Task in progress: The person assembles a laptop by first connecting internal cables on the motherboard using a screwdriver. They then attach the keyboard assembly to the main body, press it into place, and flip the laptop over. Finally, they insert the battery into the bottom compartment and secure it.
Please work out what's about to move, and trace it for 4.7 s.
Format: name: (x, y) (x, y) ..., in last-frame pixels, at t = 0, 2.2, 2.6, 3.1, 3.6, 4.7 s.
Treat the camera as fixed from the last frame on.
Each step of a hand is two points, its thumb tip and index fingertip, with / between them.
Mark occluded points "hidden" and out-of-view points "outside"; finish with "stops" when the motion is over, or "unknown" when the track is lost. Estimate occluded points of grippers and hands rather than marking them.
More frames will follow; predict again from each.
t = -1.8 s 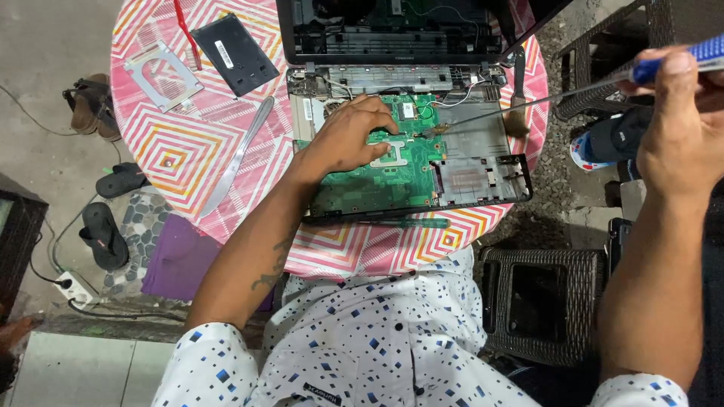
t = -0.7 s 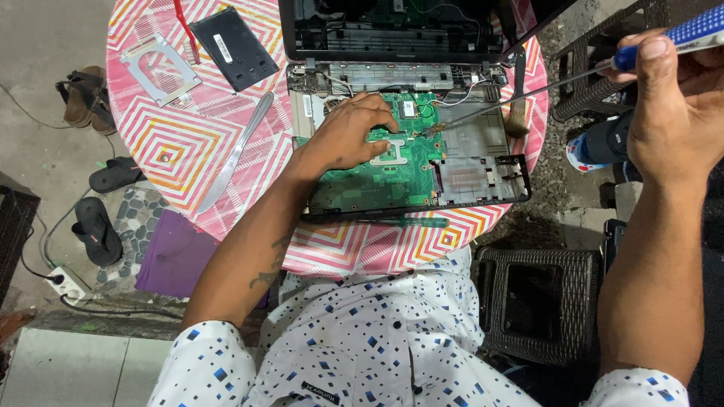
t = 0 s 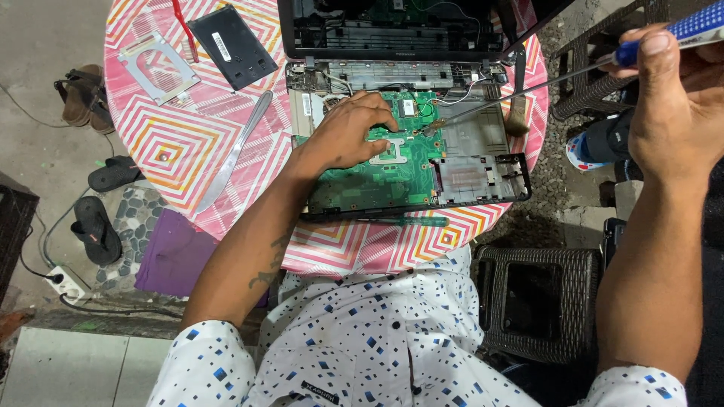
blue-handled long screwdriver: (579, 71) hidden (581, 70) (545, 200) (538, 197) (543, 194)
left hand: (386, 146)/(395, 129) (396, 133)/(394, 130) (399, 132)/(391, 133) (349, 76)/(334, 96) (252, 59)/(257, 69) (235, 56)/(232, 62)

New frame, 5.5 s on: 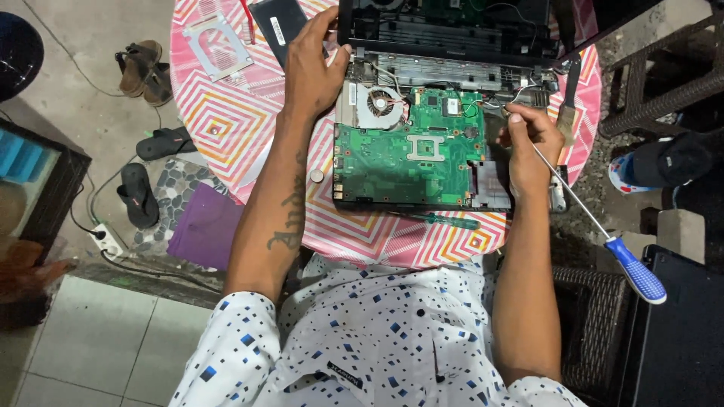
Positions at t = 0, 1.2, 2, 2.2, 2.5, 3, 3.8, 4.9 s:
blue-handled long screwdriver: (584, 208) (585, 208) (586, 208) (582, 202) (577, 201) (560, 170) (565, 177) (587, 210)
left hand: (344, 45)/(338, 5) (345, 42)/(337, 4) (350, 47)/(339, 15) (349, 45)/(340, 23) (349, 28)/(348, 4) (354, 12)/(351, 18) (356, 28)/(355, 15) (361, 34)/(352, 4)
right hand: (513, 112)/(507, 106) (515, 111)/(511, 105) (511, 113)/(506, 109) (509, 113)/(504, 108) (502, 118)/(497, 111) (504, 106)/(495, 108) (538, 111)/(531, 113) (540, 96)/(533, 93)

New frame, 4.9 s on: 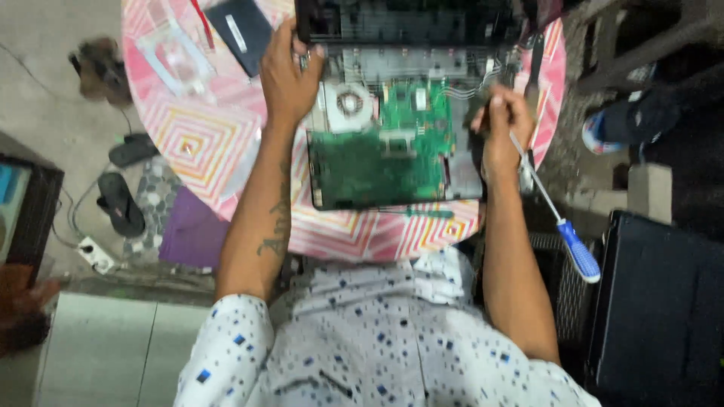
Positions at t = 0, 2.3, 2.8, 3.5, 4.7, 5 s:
blue-handled long screwdriver: (545, 197) (540, 215) (614, 298) (389, 201) (356, 215) (353, 213)
open Toshiba laptop with exposed motherboard: (416, 99) (432, 102) stops
left hand: (319, 40)/(305, 9) outside/(327, 8) (344, 19)/(344, 23) (324, 180)/(297, 140) (331, 219)/(319, 174) (276, 55)/(275, 43)
right hand: (499, 90)/(493, 86) (560, 112)/(557, 99) (584, 209)/(586, 203) (440, 250)/(439, 248) (395, 227)/(407, 190) (398, 223)/(409, 189)

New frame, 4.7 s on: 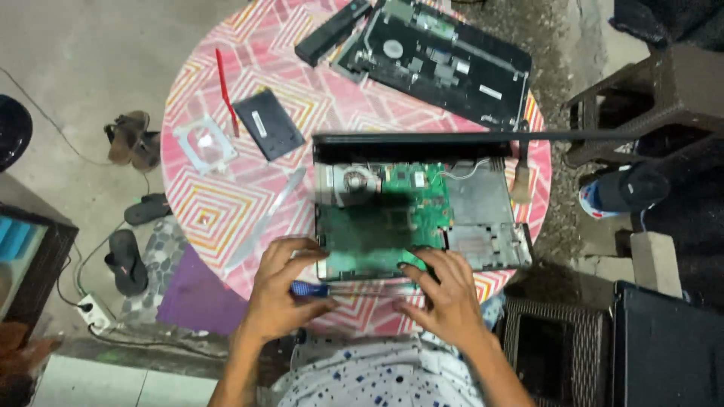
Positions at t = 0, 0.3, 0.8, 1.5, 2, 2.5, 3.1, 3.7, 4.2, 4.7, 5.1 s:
black keyboard and palm rest assembly: (443, 63) (443, 63) (440, 73) (444, 70) hidden hidden (232, 124) (434, 226) (434, 273) (439, 267) (428, 278)
left hand: (331, 297)/(322, 253) (289, 151)/(288, 140) (357, 60)/(346, 49) (390, 26)/(368, 33) unknown
right hand: (394, 304)/(405, 267) (397, 300)/(407, 266) (400, 293)/(407, 269) (404, 285)/(408, 265) (403, 289)/(411, 267) (404, 297)/(414, 267) (408, 315)/(414, 273) (685, 378)/(636, 323) (580, 352)/(571, 333) (566, 326)/(555, 306) (554, 355)/(557, 368)

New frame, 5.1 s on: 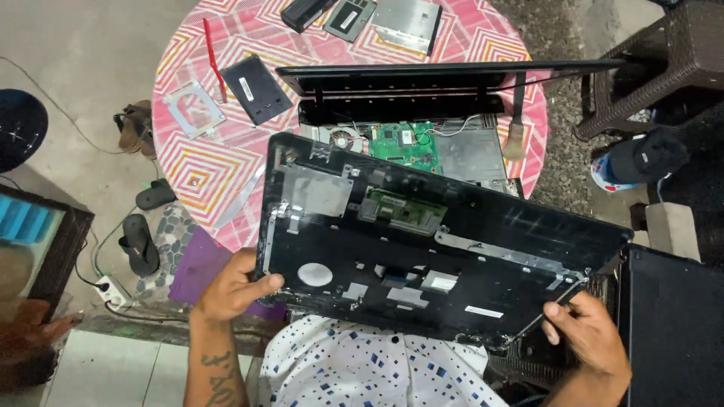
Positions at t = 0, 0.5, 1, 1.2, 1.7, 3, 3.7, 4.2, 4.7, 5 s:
black keyboard and palm rest assembly: (424, 243) (428, 328) (446, 275) (437, 251) (429, 178) (429, 141) (432, 126) (433, 122) (429, 132) (425, 137)
open Toshiba laptop with exposed motherboard: (407, 130) (407, 130) (407, 130) (407, 130) (407, 130) (407, 130) (407, 130) (407, 130) (399, 149) (404, 131)
left hand: (284, 282)/(268, 290) (236, 289)/(293, 275) (322, 247)/(325, 215) (326, 227)/(322, 196) (314, 177)/(310, 152) (299, 150)/(310, 121) (313, 122)/(311, 111) (281, 117)/(286, 90) (299, 55)/(288, 76) (299, 19)/(281, 49)
right hand: (548, 307)/(551, 320) (589, 331)/(548, 297) (578, 274)/(584, 241) (544, 259)/(552, 246) (525, 191)/(530, 177) (537, 141)/(534, 132) (544, 121)/(543, 115) (545, 118)/(539, 106) (543, 123)/(543, 117) (544, 133)/(542, 129)

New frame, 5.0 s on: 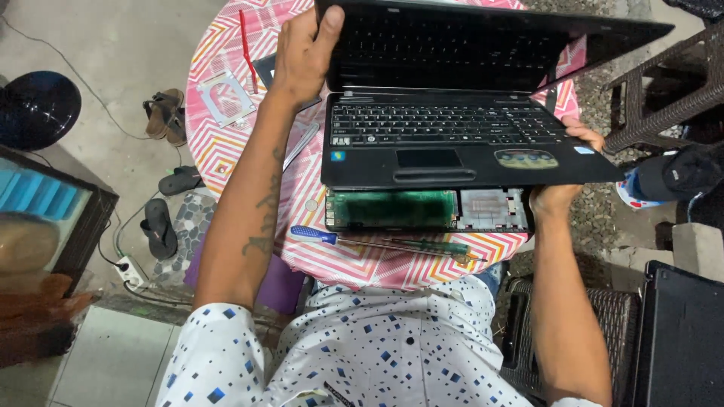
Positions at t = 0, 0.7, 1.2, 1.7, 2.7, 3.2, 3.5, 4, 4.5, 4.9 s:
black keyboard and palm rest assembly: (450, 138) (453, 147) (466, 93) (468, 79) (464, 80) (457, 72) (454, 71) (455, 84) stops
left hand: (336, 13)/(315, 42) (336, 16)/outside (322, 101)/(339, 88) (336, 89)/(340, 92) (332, 95)/(319, 106) (326, 95)/(321, 105) (326, 92)/(315, 105) (324, 98)/(324, 105) (326, 100)/(324, 107) (332, 99)/(328, 106)
right hand: (575, 140)/(574, 136) (566, 143)/(574, 139) (585, 99)/(601, 91) (589, 83)/(602, 80) (591, 83)/(592, 89) (592, 73)/(605, 81) (591, 73)/(602, 83) (591, 79)/(598, 81) (591, 86)/(600, 80) (594, 87)/(622, 80)

